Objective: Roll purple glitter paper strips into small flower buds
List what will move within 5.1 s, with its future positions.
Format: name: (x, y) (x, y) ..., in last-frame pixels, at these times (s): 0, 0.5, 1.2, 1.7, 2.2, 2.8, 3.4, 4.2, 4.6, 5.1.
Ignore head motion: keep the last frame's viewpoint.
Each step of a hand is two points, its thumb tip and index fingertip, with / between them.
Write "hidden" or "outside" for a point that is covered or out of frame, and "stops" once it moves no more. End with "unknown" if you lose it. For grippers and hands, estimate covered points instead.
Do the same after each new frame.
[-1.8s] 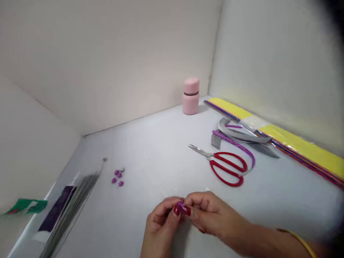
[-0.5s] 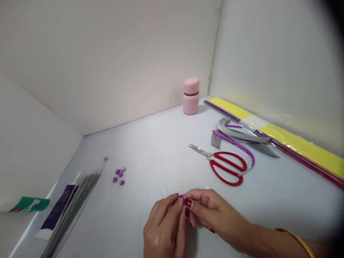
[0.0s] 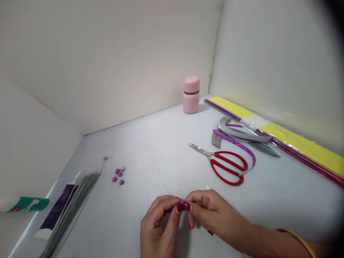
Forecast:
right hand: (181, 204)/(185, 221) (182, 207)/(188, 219) (180, 209)/(188, 222) (182, 202)/(181, 215) (183, 204)/(185, 219) (181, 207)/(183, 217) (180, 207)/(185, 221) (182, 207)/(186, 222) (179, 208)/(188, 220) (182, 207)/(184, 215)

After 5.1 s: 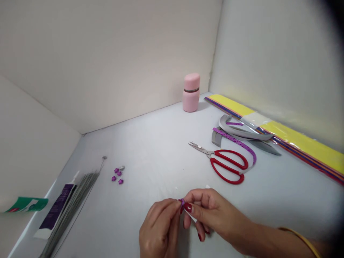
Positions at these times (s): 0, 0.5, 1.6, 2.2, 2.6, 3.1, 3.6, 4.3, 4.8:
left hand: (175, 211)/(185, 205) (181, 209)/(181, 200) (175, 213)/(185, 201) (181, 208)/(182, 203) (180, 209)/(182, 209) (178, 204)/(180, 205) (183, 209)/(185, 200) (181, 207)/(181, 200) (179, 209)/(184, 200)

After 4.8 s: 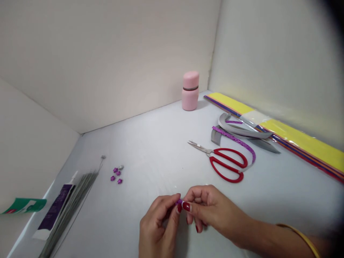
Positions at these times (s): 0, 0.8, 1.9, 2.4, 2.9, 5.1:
folded purple glitter paper strip: (180, 202) (181, 204) (183, 206) (179, 203) (170, 202) (169, 203)
left hand: (178, 208)/(183, 199) (181, 210)/(186, 197) (186, 212)/(187, 203) (182, 207)/(180, 200) (170, 205)/(165, 191) unknown
right hand: (180, 207)/(186, 213) (182, 208)/(188, 213) (184, 203)/(190, 206) (177, 206)/(181, 204) (168, 197)/(175, 207) (171, 205)/(175, 206)

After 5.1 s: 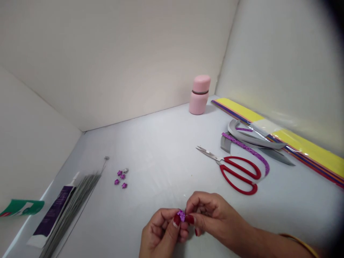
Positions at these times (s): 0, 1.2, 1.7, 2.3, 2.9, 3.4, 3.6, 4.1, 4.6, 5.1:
folded purple glitter paper strip: (182, 216) (185, 222) (183, 220) (184, 219) (184, 219) (183, 217) (184, 219) (183, 219) (185, 219) (186, 220)
right hand: (185, 218)/(188, 219) (191, 224)/(189, 212) (187, 222)/(189, 220) (198, 222)/(189, 227) (204, 231)/(186, 226) (210, 235)/(188, 224) (202, 224)/(191, 226) (186, 214)/(189, 219) (187, 222)/(191, 221) (186, 221)/(193, 221)

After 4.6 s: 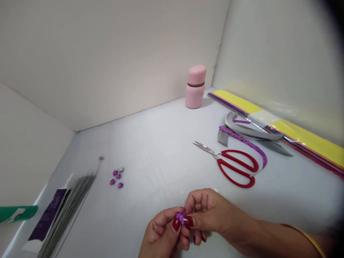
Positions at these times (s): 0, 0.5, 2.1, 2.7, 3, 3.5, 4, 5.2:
right hand: (182, 222)/(187, 219) (182, 220)/(190, 219) (184, 221)/(189, 221) (187, 225)/(189, 223) (188, 223)/(190, 226) (188, 224)/(189, 224) stops

